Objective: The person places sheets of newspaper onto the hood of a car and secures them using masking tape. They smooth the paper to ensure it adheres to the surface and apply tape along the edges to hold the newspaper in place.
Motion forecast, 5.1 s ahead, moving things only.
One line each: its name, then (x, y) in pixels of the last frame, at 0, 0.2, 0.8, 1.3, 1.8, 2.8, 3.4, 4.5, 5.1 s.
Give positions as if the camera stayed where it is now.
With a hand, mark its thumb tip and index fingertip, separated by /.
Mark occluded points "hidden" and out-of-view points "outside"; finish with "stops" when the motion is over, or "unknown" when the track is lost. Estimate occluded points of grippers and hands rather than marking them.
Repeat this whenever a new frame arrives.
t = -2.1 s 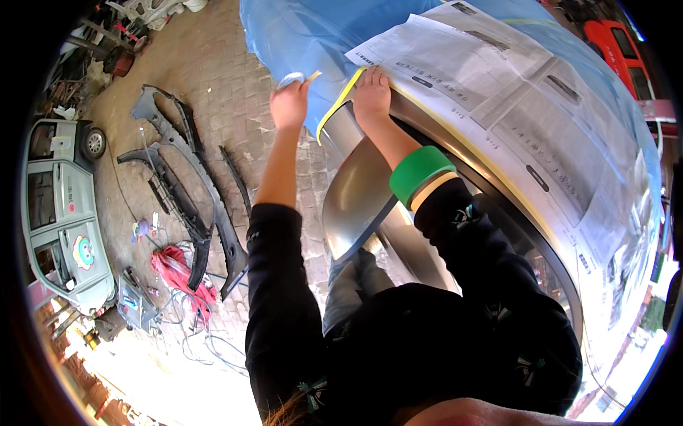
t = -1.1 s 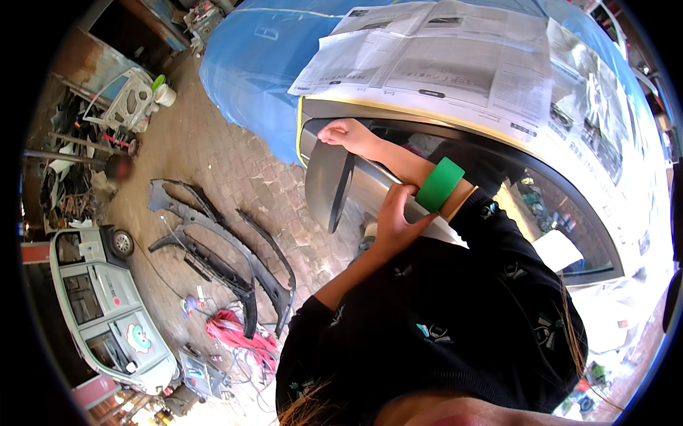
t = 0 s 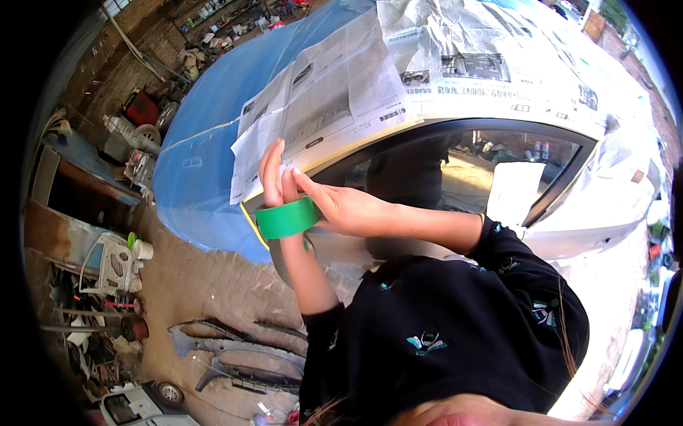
wide green tape roll: (288, 218) (297, 256) (360, 283) (340, 280) (320, 295) (339, 281) (352, 239) (353, 160) (342, 136)
pale yellow masking tape roll: (447, 205) (443, 199) (429, 181) (329, 146) (327, 157) (385, 139) (386, 106) (347, 58) (361, 33)
left hand: (284, 165)/(273, 145) (257, 150)/(253, 140) (405, 201)/(425, 172) (307, 166)/(327, 135) (345, 177)/(285, 135) (407, 169)/(396, 167) (404, 117)/(396, 103) (372, 55)/(373, 44) (372, 31)/(371, 27)
right hand: (318, 229)/(298, 181) (320, 212)/(297, 169) (264, 59)/(259, 64) (271, 141)/(265, 139) (350, 158)/(326, 153) (412, 144)/(406, 130) (406, 44)/(405, 45) (368, 11)/(370, 14) (377, 2)/(378, 4)

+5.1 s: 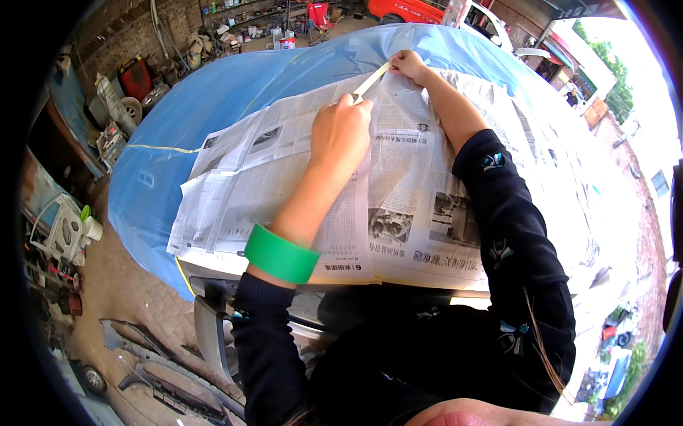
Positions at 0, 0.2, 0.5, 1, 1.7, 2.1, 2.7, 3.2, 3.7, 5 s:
wide green tape roll: (282, 255) (280, 258) (298, 225) (293, 228) (270, 285) (281, 288) (284, 289) (285, 289) (288, 290) (302, 294)
pale yellow masking tape roll: (351, 100) (317, 107) (333, 92) (362, 96) (362, 126) (383, 131) (384, 138) stops
left hand: (361, 114)/(363, 106) (375, 118)/(357, 110) (379, 114)/(366, 109) (375, 109)/(371, 107) (333, 107)/(345, 108) (358, 118)/(370, 115) (362, 126)/(372, 122) (360, 128)/(371, 124) (358, 125)/(366, 127) (361, 136)/(372, 131)
right hand: (387, 59)/(387, 62) (383, 59)/(386, 63) (385, 57)/(388, 59) (389, 53)/(392, 53) (376, 61)/(380, 60) (377, 62)/(378, 61) (379, 64)/(379, 64) (384, 60)/(382, 53) (375, 75)/(375, 70) (370, 87)/(381, 70)

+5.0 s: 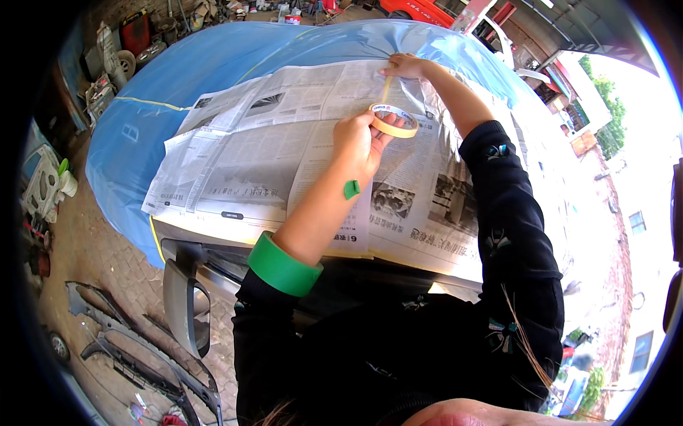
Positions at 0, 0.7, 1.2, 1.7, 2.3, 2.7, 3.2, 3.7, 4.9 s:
wide green tape roll: (285, 265) (285, 265) (268, 284) (258, 338) (262, 338) (266, 341) (267, 342) (265, 345) (248, 392)
pale yellow masking tape roll: (393, 120) (398, 130) (377, 120) (371, 191) (380, 195) (384, 196) (397, 208) (391, 211) (370, 282)
left hand: (370, 114)/(381, 111) (378, 124)/(388, 121) (358, 101)/(369, 98) (340, 174)/(356, 163) (350, 180)/(366, 174) (358, 183)/(373, 178) (369, 188)/(385, 186) (357, 190)/(373, 196) (370, 280)/(377, 241)
right hand: (378, 74)/(391, 60) (381, 80)/(387, 70) (381, 89)/(391, 67) (382, 90)/(388, 78) (378, 103)/(390, 85) (375, 106)/(389, 84) (375, 103)/(384, 91) (373, 108)/(377, 100) (370, 129)/(376, 120)

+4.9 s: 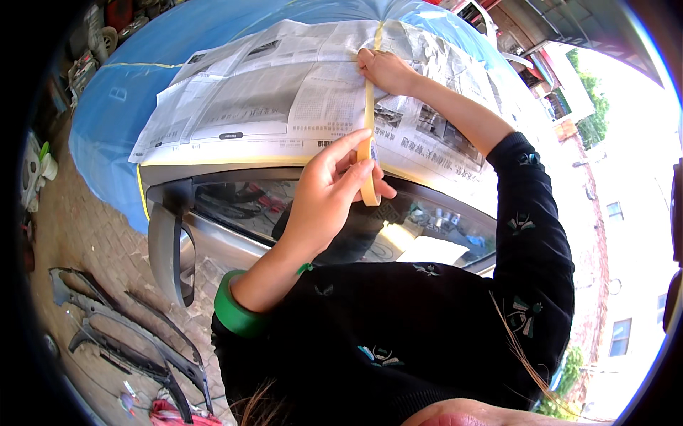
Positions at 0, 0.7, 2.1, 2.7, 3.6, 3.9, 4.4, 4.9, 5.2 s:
wide green tape roll: (241, 307) (243, 319) (245, 322) (244, 321) (250, 305) (254, 307) (279, 294) (204, 340) (207, 278)
pale yellow masking tape roll: (369, 170) (359, 179) (366, 186) (367, 208) (372, 199) (373, 205) (407, 247) (286, 212) (263, 129)
left hand: (371, 162)/(374, 136) (351, 168)/(356, 145) (351, 173)/(359, 153) (361, 201)/(369, 183) (360, 185)/(368, 179) (377, 193)/(386, 202) (421, 271)/(409, 266) (300, 225)/(306, 227) (291, 147)/(293, 132)
right hand: (360, 71)/(365, 64) (362, 73)/(367, 67) (359, 110)/(371, 72) (361, 115)/(372, 72) (364, 156)/(363, 100) (363, 160)/(362, 104) (364, 162)/(364, 106) (337, 184)/(362, 131) (338, 119)/(367, 89)

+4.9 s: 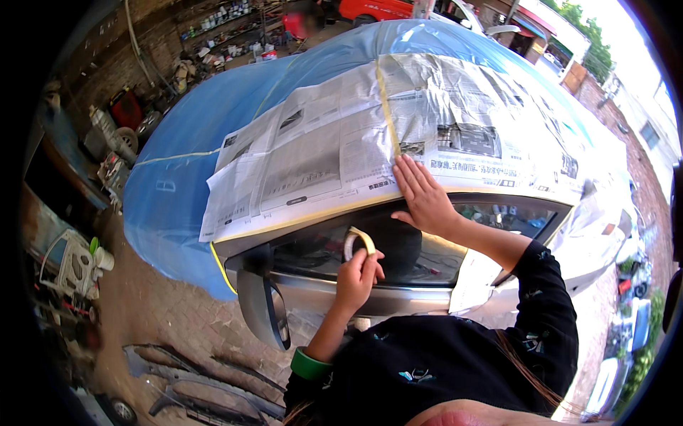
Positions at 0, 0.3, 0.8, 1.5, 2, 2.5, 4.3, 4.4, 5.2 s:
wide green tape roll: (311, 364) (308, 313) (323, 290) (321, 289) (319, 292) (318, 300) (411, 156) (410, 153) (466, 114)
pale yellow masking tape roll: (360, 246) (322, 187) (331, 175) (325, 175) (327, 171) (330, 162) (522, 113) (522, 113) (570, 125)
left hand: (373, 253)/(379, 254) (349, 195)/(347, 183) (355, 182)/(352, 172) (349, 182)/(347, 173) (351, 179)/(349, 172) (356, 175)/(354, 167) (525, 130)/(524, 121) (525, 129)/(523, 121) (571, 139)/(574, 137)
right hand: (393, 213)/(398, 165) (377, 161)/(390, 127) (364, 104)/(381, 87) (345, 88)/(367, 75) (403, 115)/(418, 95) (470, 176)/(498, 153) (544, 124)/(542, 127) (544, 124)/(543, 127) (581, 146)/(577, 150)

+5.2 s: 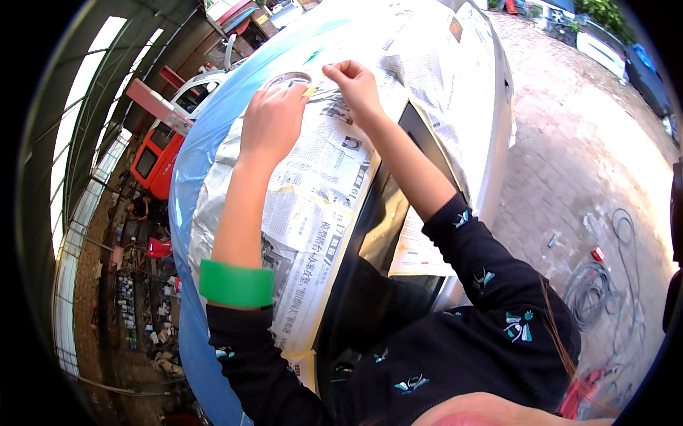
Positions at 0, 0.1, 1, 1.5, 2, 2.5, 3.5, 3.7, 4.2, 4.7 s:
wide green tape roll: (237, 283) (241, 252) (308, 141) (316, 139) (307, 137) (303, 119) (324, 133) (321, 135) (303, 137) (218, 243)
pale yellow masking tape roll: (288, 86) (308, 75) (365, 27) (369, 28) (364, 33) (322, 28) (320, 54) (317, 56) (304, 63) (286, 73)
left hand: (304, 98)/(305, 88) (315, 86)/(326, 73) (367, 48)/(375, 46) (372, 51)/(375, 48) (363, 49)/(372, 46) (348, 39)/(340, 42) (349, 51)/(351, 53) (347, 52)/(347, 53) (314, 37)/(316, 34) (285, 68)/(279, 39)
right hand: (325, 69)/(330, 75) (340, 61)/(347, 68) (398, 53)/(402, 55) (400, 56)/(408, 55) (374, 61)/(383, 47) (367, 62)/(383, 48) (360, 59)/(366, 59) (361, 60)/(365, 61) (354, 59)/(363, 59) (322, 59)/(322, 46)

